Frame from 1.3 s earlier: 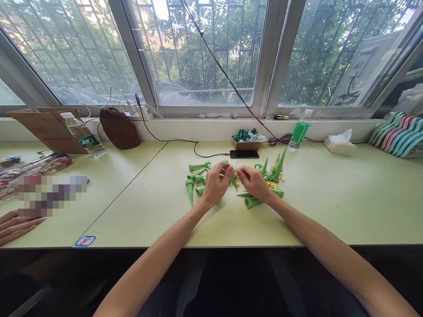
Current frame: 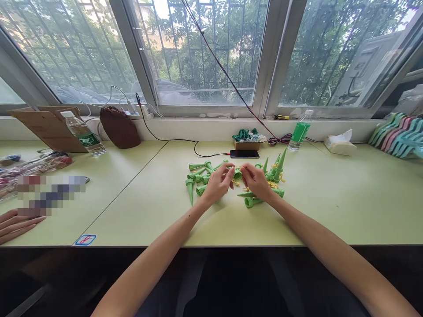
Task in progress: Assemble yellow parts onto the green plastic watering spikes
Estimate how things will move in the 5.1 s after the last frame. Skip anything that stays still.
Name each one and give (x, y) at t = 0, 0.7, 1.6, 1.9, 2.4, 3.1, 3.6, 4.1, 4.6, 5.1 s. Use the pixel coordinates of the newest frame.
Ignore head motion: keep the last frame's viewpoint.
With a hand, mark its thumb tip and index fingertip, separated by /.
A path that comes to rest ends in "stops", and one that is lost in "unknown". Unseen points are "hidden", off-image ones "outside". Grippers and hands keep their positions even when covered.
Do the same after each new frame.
left hand: (234, 168)/(237, 169) (236, 175)/(232, 158) (229, 165)/(229, 175) (233, 167)/(232, 173) (238, 171)/(234, 170) (239, 180)/(234, 165) (237, 171)/(230, 163) (232, 163)/(233, 175) (235, 166)/(236, 174) (242, 176)/(238, 166)

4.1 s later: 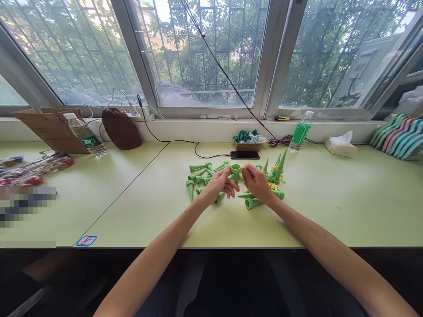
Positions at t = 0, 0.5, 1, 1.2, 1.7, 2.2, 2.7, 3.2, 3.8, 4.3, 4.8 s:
left hand: (232, 164)/(234, 177) (235, 167)/(236, 175) (242, 177)/(239, 167) (240, 178)/(238, 163) (238, 179)/(237, 162) (237, 181)/(244, 170) (235, 169)/(234, 169) (241, 176)/(235, 170) (240, 181)/(237, 168) (237, 180)/(238, 169) (234, 167)/(230, 169)

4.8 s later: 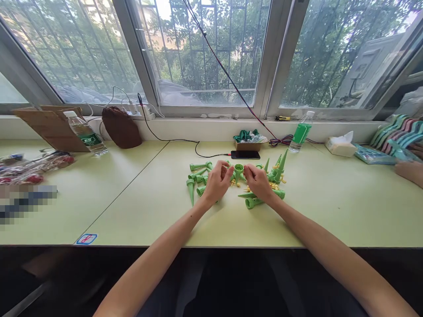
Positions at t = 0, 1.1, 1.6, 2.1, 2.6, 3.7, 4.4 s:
left hand: (234, 167)/(231, 168) (242, 178)/(235, 168) (238, 181)/(235, 160) (235, 167)/(231, 166) (235, 166)/(235, 173) (241, 183)/(235, 169) (240, 181)/(236, 168)

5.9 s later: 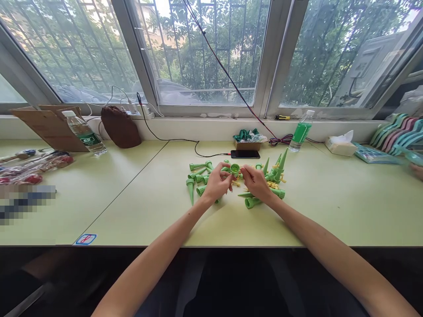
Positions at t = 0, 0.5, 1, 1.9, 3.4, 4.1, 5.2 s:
left hand: (237, 174)/(232, 168) (232, 162)/(230, 171) (235, 165)/(232, 170) (242, 180)/(238, 168) (238, 167)/(234, 173) (243, 181)/(235, 163) (233, 163)/(234, 175)

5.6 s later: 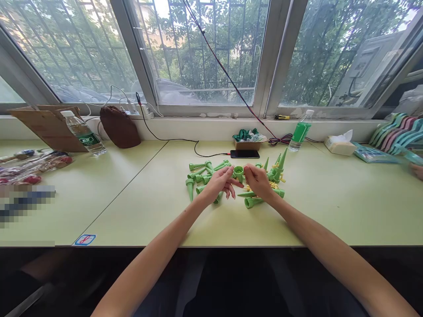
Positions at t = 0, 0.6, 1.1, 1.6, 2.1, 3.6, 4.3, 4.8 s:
left hand: (236, 166)/(235, 175) (239, 172)/(234, 167) (244, 182)/(235, 163) (243, 185)/(238, 165) (235, 169)/(233, 167) (240, 173)/(232, 167) (239, 181)/(236, 167) (240, 180)/(237, 167)

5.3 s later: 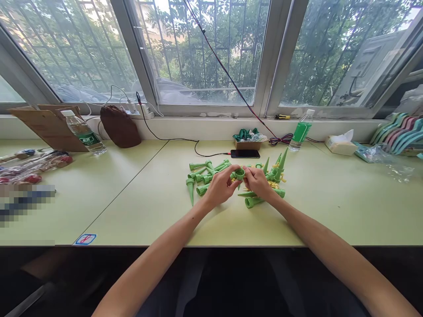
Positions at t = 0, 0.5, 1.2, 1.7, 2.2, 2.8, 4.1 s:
left hand: (240, 181)/(242, 170) (235, 177)/(238, 169) (234, 164)/(233, 166) (237, 166)/(233, 167) (239, 170)/(234, 166) (241, 176)/(234, 163) (239, 178)/(238, 164)

